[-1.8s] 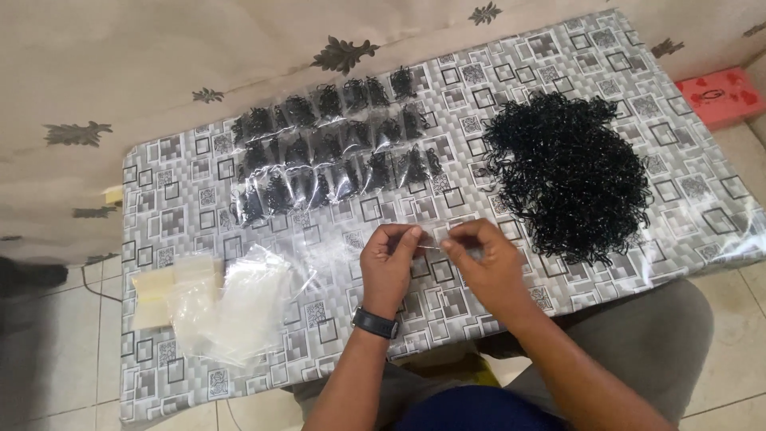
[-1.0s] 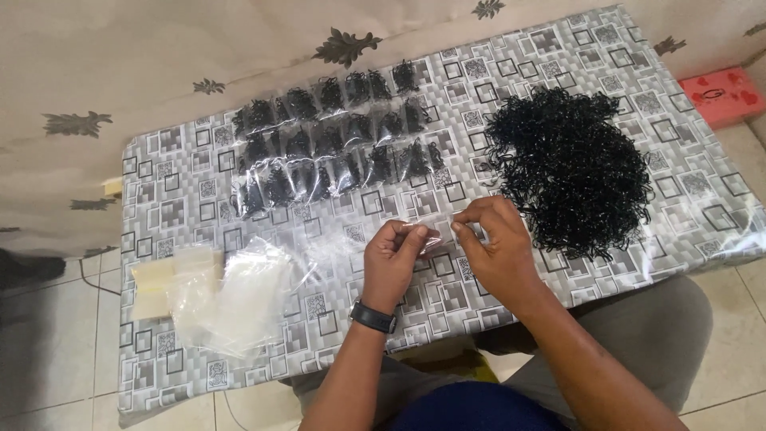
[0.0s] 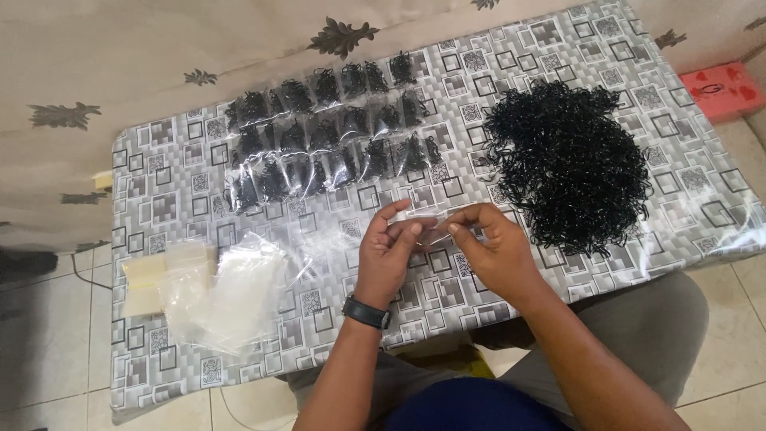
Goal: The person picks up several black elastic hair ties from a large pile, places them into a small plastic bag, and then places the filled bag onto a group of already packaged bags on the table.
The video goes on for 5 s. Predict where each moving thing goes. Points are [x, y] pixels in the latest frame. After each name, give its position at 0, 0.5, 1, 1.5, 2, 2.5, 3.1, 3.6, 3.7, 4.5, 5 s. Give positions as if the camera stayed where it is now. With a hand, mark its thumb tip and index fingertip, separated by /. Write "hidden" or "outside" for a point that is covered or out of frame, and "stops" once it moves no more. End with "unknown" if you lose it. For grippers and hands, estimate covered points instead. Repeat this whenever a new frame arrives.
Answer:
small clear plastic bag: [431, 230] [430, 230] [426, 230] [414, 223] [414, 223] [419, 226] [427, 227] [426, 227] [426, 227] [427, 225] [431, 224]
small bunch of black hair ties: hidden hidden hidden hidden [499, 197] [449, 213] [445, 213] [444, 213] [445, 213] [457, 209] [468, 212]
left hand: [417, 226]/[410, 204] [436, 247]/[416, 195] [441, 239]/[432, 208] [425, 230]/[405, 199] [425, 230]/[405, 200] [433, 237]/[416, 202] [439, 241]/[423, 204] stops
right hand: [451, 227]/[448, 222] [439, 244]/[420, 227] [449, 239]/[434, 220] [502, 204]/[508, 179] [503, 201]/[502, 203] [451, 215]/[450, 209] [452, 215]/[448, 212] [454, 216]/[446, 213] [455, 215]/[445, 213] [466, 210]/[458, 204] [477, 216]/[471, 209]

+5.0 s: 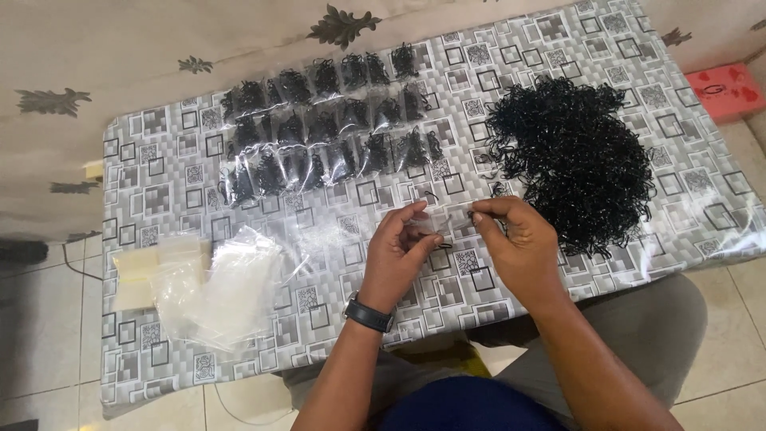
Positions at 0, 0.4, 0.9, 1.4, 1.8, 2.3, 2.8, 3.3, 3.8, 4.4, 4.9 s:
small clear plastic bag: [432, 223] [426, 224] [423, 225] [390, 217] [392, 218] [398, 221] [390, 214] [404, 213] [393, 191] [398, 199] [417, 227]
small bunch of black hair ties: [470, 212] [477, 210] [439, 212] [387, 221] [391, 218] [397, 223] [388, 220] [404, 214] [392, 195] [396, 202] [415, 231]
small bunch of black hair ties: hidden hidden hidden hidden hidden hidden hidden hidden hidden [541, 165] [502, 180]
left hand: [440, 238]/[423, 201] [438, 236]/[419, 199] [443, 241]/[419, 198] [414, 221]/[384, 189] [414, 221]/[383, 190] [418, 228]/[390, 195] [407, 223]/[382, 196] [422, 219]/[399, 187] [413, 198]/[390, 167] [416, 206]/[392, 173] [440, 235]/[416, 193]
right hand: [479, 215]/[473, 208] [483, 211]/[482, 206] [448, 210]/[439, 205] [449, 225]/[442, 202] [432, 242]/[425, 214] [481, 220]/[479, 211] [417, 235]/[413, 210] [545, 182]/[548, 170] [517, 181]/[522, 164] [542, 171]/[546, 154] [509, 186]/[504, 173]

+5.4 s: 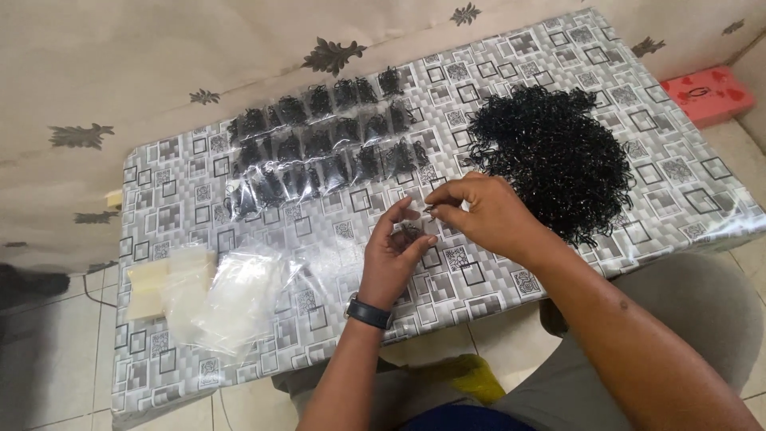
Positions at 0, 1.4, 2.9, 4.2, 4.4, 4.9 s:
small clear plastic bag: [412, 229] [431, 232] [433, 235] [422, 227] [422, 225] [429, 226]
small bunch of black hair ties: [429, 210] [447, 202] [441, 205] [426, 204] [425, 200] [432, 215]
left hand: [432, 240]/[408, 198] [433, 242]/[428, 216] [435, 242]/[430, 215] [421, 239]/[418, 215] [420, 237]/[414, 213] [427, 241]/[422, 215]
right hand: [440, 209]/[430, 206] [457, 204]/[447, 197] [451, 205]/[440, 198] [434, 204]/[430, 212] [435, 197]/[428, 203] [442, 204]/[432, 210]

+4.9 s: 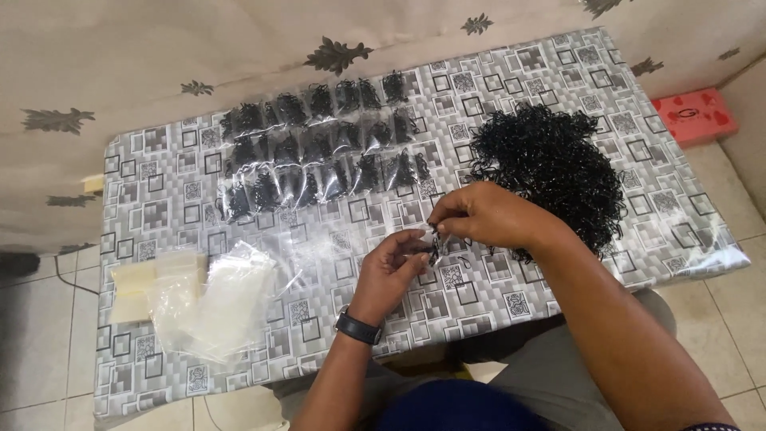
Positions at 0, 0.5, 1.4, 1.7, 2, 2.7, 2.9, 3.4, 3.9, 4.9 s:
small clear plastic bag: [429, 243] [428, 242] [429, 240] [428, 242] [427, 238] [420, 236] [416, 238] [404, 241] stops
small bunch of black hair ties: [434, 235] [429, 220] [433, 237] [431, 243] [427, 239] [418, 235] [416, 237] [404, 238] stops
left hand: [426, 258]/[422, 231] [421, 255]/[417, 228] [423, 254]/[419, 227] [427, 257]/[420, 228] [421, 250]/[416, 234] [420, 251]/[412, 230] [412, 247]/[408, 231] [409, 243]/[404, 231] [412, 246]/[408, 232] [414, 248]/[405, 225]
right hand: [445, 225]/[434, 229] [443, 215]/[428, 216] [436, 214]/[430, 209] [435, 229]/[429, 223] [450, 198]/[434, 210] [438, 226]/[433, 231] [437, 226]/[433, 232] [436, 229]/[432, 237] stops

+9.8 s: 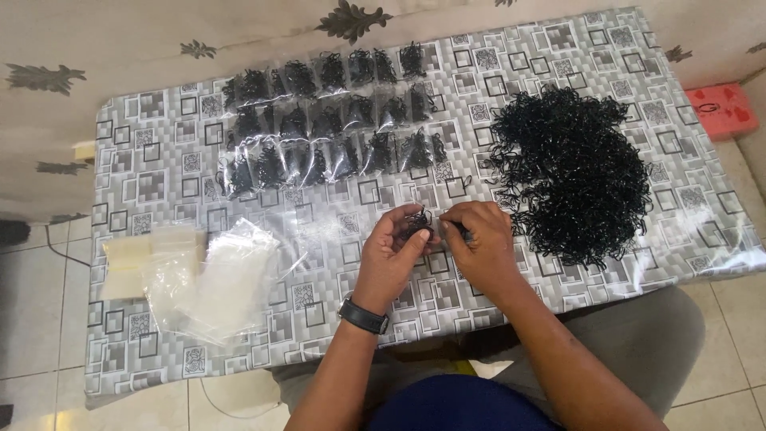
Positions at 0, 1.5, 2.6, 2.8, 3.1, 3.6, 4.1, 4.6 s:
small clear plastic bag: [416, 224] [379, 209] stops
small bunch of black hair ties: [418, 223] [379, 212] stops
left hand: [427, 234]/[419, 206] [393, 215]/[380, 195] stops
right hand: [447, 222]/[441, 220] [411, 244]/[416, 216] [473, 237]/[458, 208] [468, 251]/[453, 209] [461, 252]/[444, 211] [473, 239]/[457, 211] [475, 252]/[450, 220] [478, 250]/[455, 220]

